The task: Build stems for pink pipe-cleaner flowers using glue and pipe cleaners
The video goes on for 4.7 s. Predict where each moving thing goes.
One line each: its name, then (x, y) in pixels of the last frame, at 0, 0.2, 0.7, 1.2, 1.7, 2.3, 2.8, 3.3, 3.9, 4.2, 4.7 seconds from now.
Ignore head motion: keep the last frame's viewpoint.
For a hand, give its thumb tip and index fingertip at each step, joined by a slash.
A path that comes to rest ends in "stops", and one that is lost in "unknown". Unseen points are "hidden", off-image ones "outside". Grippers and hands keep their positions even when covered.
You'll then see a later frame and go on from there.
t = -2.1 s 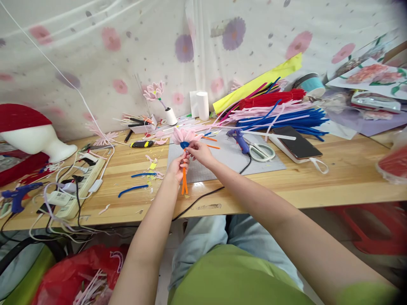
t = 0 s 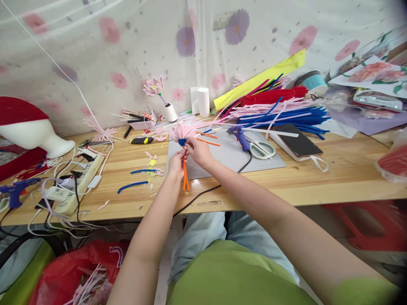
pink pipe-cleaner flower with blue base and orange stem: (182, 141) (182, 141) (182, 141) (179, 142) (185, 142) (187, 141) (181, 139) (176, 136) (178, 136) (178, 135) (173, 135)
left hand: (186, 149)/(185, 150) (187, 149)/(185, 151) (186, 150)/(185, 151) (181, 151)/(183, 151) (186, 151)/(188, 151) (187, 147)/(188, 149) (184, 146)/(184, 145) (183, 142)/(182, 142) (187, 139)/(184, 141) (184, 139)/(186, 139) (176, 144)/(172, 141)
right hand: (187, 145)/(185, 146) (187, 145)/(185, 147) (189, 145)/(186, 146) (200, 148)/(203, 153) (186, 148)/(190, 145) (188, 146)/(189, 143) (203, 144)/(204, 144) (195, 145)/(195, 149) (187, 147)/(190, 153) (187, 147)/(191, 153) (205, 145)/(205, 146)

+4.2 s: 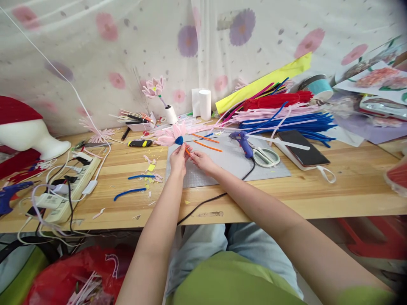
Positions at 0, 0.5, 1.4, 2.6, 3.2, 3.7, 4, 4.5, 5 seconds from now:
thin dark floral wire: hidden (197, 143) (185, 140) hidden hidden hidden hidden hidden hidden
left hand: (185, 144)/(186, 144) (176, 149)/(172, 146) (177, 145)/(179, 144) (182, 146)/(182, 145) (183, 145)/(183, 145) stops
right hand: (187, 153)/(191, 159) (206, 151)/(206, 152) (186, 143)/(188, 147) (184, 134)/(186, 144) (180, 137)/(183, 145) (185, 139)/(184, 140) stops

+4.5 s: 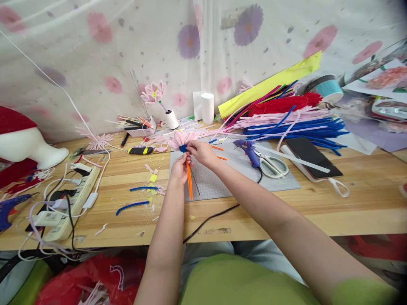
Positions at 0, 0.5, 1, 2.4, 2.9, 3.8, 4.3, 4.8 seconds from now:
right hand: (189, 148)/(187, 150) (190, 149)/(187, 149) (191, 151)/(188, 152) (190, 150)/(189, 152) (195, 149)/(193, 150) (197, 154)/(197, 154) (207, 155)/(207, 156) (273, 123)/(269, 124)

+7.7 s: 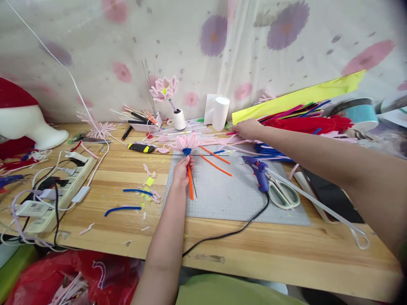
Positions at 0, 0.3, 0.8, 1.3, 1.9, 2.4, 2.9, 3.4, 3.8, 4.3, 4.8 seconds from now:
pink pipe-cleaner flower with blue base and orange stem: (187, 151) (180, 149) (163, 155) (136, 165) (148, 162) (156, 163) (172, 163) (180, 161) (183, 161) (189, 162) (189, 163)
magenta pipe cleaner: (254, 125) (246, 126) (218, 134) (204, 155) (199, 177) (211, 189) (218, 178) (213, 208) (231, 189) (239, 205) (236, 209)
magenta pipe cleaner: hidden (245, 126) (215, 135) (196, 157) (189, 169) (198, 177) stops
left hand: (190, 156)/(191, 157) (183, 155)/(185, 155) (166, 159)/(167, 158) (144, 167)/(146, 167) (155, 165)/(156, 166) (160, 167)/(161, 168) (173, 168)/(177, 169) (183, 167)/(186, 168) (186, 168)/(188, 168) (193, 167)/(194, 168) (191, 167)/(191, 171)
right hand: (236, 133)/(236, 134) (217, 134)/(216, 136) (185, 137)/(183, 136) (173, 153)/(174, 154) (165, 160)/(159, 156) (176, 174)/(176, 170) (191, 172)/(189, 167) (194, 179)/(190, 177) (207, 170)/(204, 169) (204, 172)/(201, 175) (199, 173)/(197, 173)

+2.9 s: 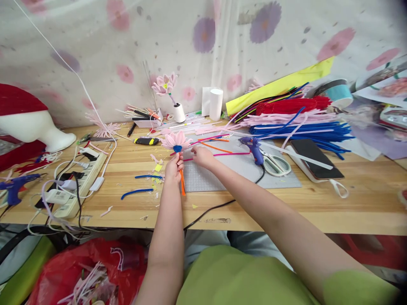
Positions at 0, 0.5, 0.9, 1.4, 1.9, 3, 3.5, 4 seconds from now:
pink pipe-cleaner flower with blue base and orange stem: (177, 148) (185, 146) (187, 146) (192, 146) (192, 146) (190, 146) (192, 146) (193, 146)
magenta pipe cleaner: (219, 155) (217, 179) (231, 159) (239, 168) (236, 169) (239, 165) (248, 164) (240, 164)
left hand: (178, 153)/(182, 152) (187, 151)/(190, 151) (190, 151)/(192, 151) (196, 150)/(197, 151) (194, 150)/(195, 154) (193, 150)/(194, 152) (196, 150)/(197, 152) (197, 151)/(197, 153)
right hand: (194, 156)/(192, 153) (198, 162)/(194, 161) (209, 152)/(206, 153) (207, 154)/(204, 158) (202, 154)/(200, 155) (207, 153)/(207, 155) (228, 157)/(226, 156) (246, 145)/(251, 146)

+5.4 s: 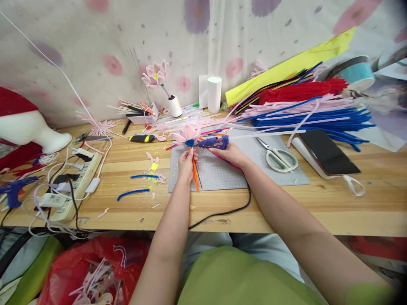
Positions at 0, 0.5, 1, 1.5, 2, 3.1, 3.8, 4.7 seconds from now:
blue hot glue gun: (216, 142) (216, 142) (214, 143) (217, 142) (217, 142) (215, 142) (258, 127) (238, 136)
right hand: (210, 150)/(209, 145) (209, 150)/(208, 145) (207, 150)/(207, 145) (209, 150)/(207, 144) (209, 150)/(208, 144) (208, 150)/(207, 143) (246, 131)/(249, 136) (236, 146)/(242, 142)

